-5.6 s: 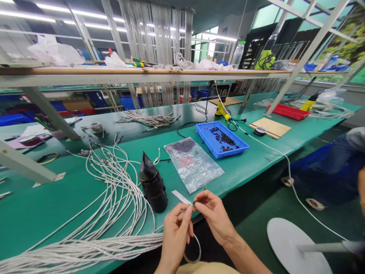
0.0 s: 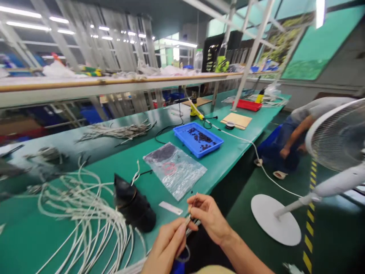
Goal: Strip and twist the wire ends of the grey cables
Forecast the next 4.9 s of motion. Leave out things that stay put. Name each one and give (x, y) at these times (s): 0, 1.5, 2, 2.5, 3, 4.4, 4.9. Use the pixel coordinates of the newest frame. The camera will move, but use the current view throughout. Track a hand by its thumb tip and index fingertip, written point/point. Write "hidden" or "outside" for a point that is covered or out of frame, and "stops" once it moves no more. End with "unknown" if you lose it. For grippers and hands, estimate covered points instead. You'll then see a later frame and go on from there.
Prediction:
grey cable: (188, 220) (181, 231) (180, 240) (174, 230) (177, 223) (174, 225) (175, 226)
small metal ruler: (171, 208) (171, 208) (168, 210) (172, 208) (181, 223) (166, 232) (173, 230)
small black sleeve: (191, 216) (188, 222) (183, 231) (175, 221) (177, 216) (175, 219) hidden
right hand: (188, 214)/(186, 204) (187, 205)/(182, 200) (177, 213)/(175, 210) (181, 209)/(178, 207) (202, 220)/(192, 219) (195, 232)/(182, 233) unknown

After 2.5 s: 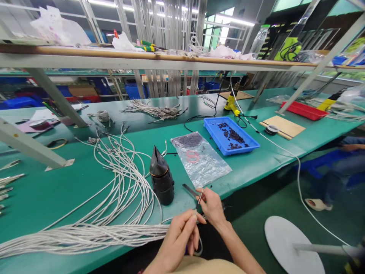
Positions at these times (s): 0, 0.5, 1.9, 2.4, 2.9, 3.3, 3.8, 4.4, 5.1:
grey cable: (196, 212) (200, 207) (196, 207) (197, 209) (197, 210) (201, 213) (201, 214) (203, 216) (205, 218)
small metal ruler: (192, 191) (210, 210) (192, 211) (199, 213) (206, 215) (205, 208) (202, 208) (201, 211) (203, 212)
right hand: (199, 195)/(196, 192) (228, 215)/(222, 211) (217, 223)/(208, 220) unknown

